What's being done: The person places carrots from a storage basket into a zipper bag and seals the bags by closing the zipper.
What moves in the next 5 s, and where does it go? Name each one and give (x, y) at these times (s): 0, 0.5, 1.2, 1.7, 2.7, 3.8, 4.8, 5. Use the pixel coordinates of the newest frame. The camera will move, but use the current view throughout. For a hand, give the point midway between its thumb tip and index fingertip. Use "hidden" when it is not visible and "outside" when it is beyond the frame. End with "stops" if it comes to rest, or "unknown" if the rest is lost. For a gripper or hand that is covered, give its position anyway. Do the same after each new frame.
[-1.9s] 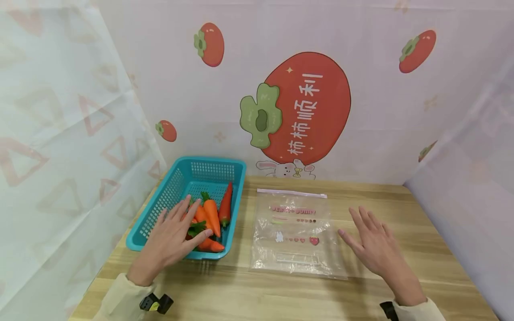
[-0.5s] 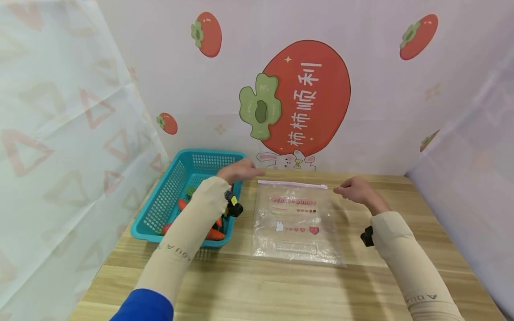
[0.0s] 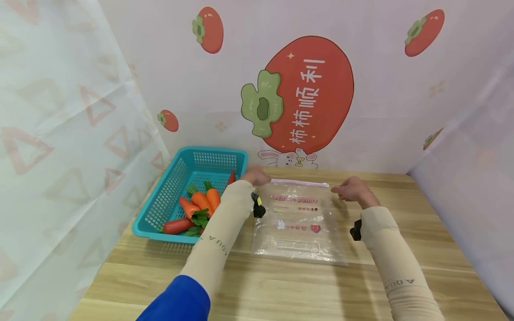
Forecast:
clear zipper bag: (296, 220) (296, 220) (297, 219) (305, 217) (306, 202) (306, 174) (298, 196) (293, 204)
left hand: (267, 178) (262, 186) (262, 190) (269, 185) (269, 170) (260, 153) (275, 201) (273, 208)
right hand: (336, 194) (334, 198) (334, 200) (341, 195) (350, 180) (359, 165) (350, 212) (348, 223)

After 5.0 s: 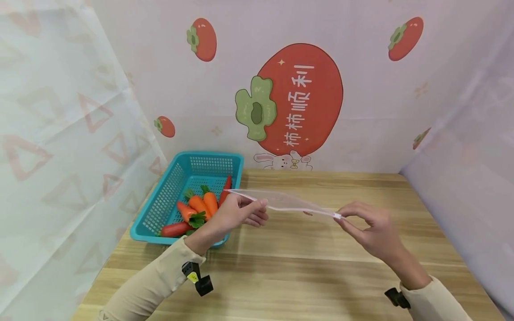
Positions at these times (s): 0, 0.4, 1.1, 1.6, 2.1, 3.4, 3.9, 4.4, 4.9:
clear zipper bag: (285, 203) (281, 213) (278, 218) (282, 215) (284, 214) (288, 209) stops
left hand: (267, 208) (265, 211) (269, 217) (271, 219) (258, 219) (251, 212) (264, 208) (258, 207) (244, 205)
right hand: (338, 220) (325, 240) (285, 227) (286, 220) (301, 203) (314, 192) (304, 189) (308, 190) (322, 192)

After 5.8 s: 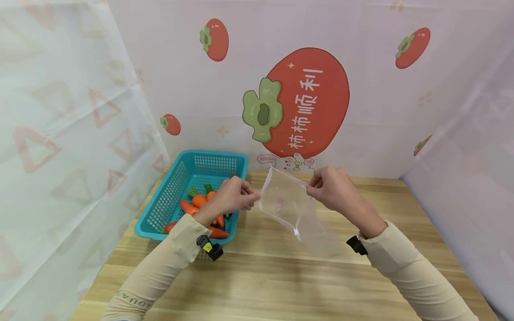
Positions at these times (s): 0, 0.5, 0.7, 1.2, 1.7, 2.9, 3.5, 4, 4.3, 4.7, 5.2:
clear zipper bag: (297, 210) (300, 210) (299, 209) (300, 210) (306, 211) (308, 210) stops
orange carrot with green leaves: (217, 234) (217, 234) (217, 234) (217, 234) (225, 229) (204, 210) (216, 195) (236, 182) (251, 183) (269, 179) (278, 184)
left hand: (258, 201) (246, 210) (239, 219) (230, 237) (227, 237) (210, 214) (206, 195) (223, 182) (235, 180) (254, 176) (268, 180)

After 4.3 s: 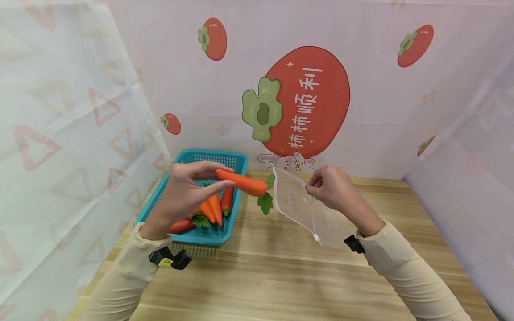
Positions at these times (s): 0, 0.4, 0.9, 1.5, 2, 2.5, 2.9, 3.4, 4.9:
orange carrot with green leaves: (245, 184) (263, 180) (274, 185) (290, 192) (295, 213) stops
left hand: (230, 180) (249, 176) (264, 180) (284, 187) (291, 192) (254, 191) (231, 198) (202, 207) (195, 214)

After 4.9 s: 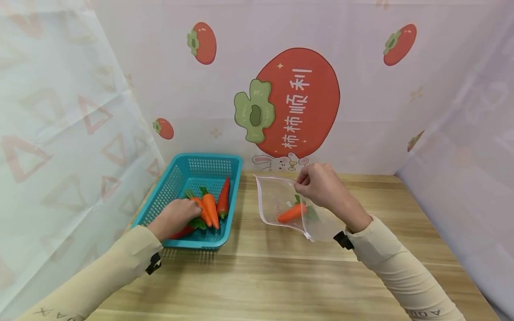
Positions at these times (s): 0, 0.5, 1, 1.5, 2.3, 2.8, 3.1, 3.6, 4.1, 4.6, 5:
orange carrot with green leaves: (190, 218) (188, 207) (196, 196) (205, 191) (235, 191) (254, 194) (265, 197) (275, 203) (284, 203) stops
left hand: (190, 218) (189, 209) (190, 201) (195, 195) (225, 194) (249, 198) (260, 201) (274, 207) (284, 209) (282, 206) (256, 196)

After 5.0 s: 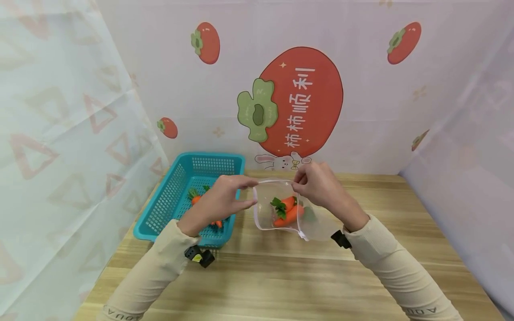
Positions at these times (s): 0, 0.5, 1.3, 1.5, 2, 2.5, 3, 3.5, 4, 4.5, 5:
red chili pepper: (178, 227) (178, 227) (178, 227) (178, 227) (187, 223) (183, 223) (179, 218) (176, 210) (170, 207) hidden (188, 214)
left hand: (258, 195) (218, 199) (177, 224) (174, 226) (169, 233) (168, 231) (169, 221) (169, 212) (164, 207) (178, 207) (202, 204)

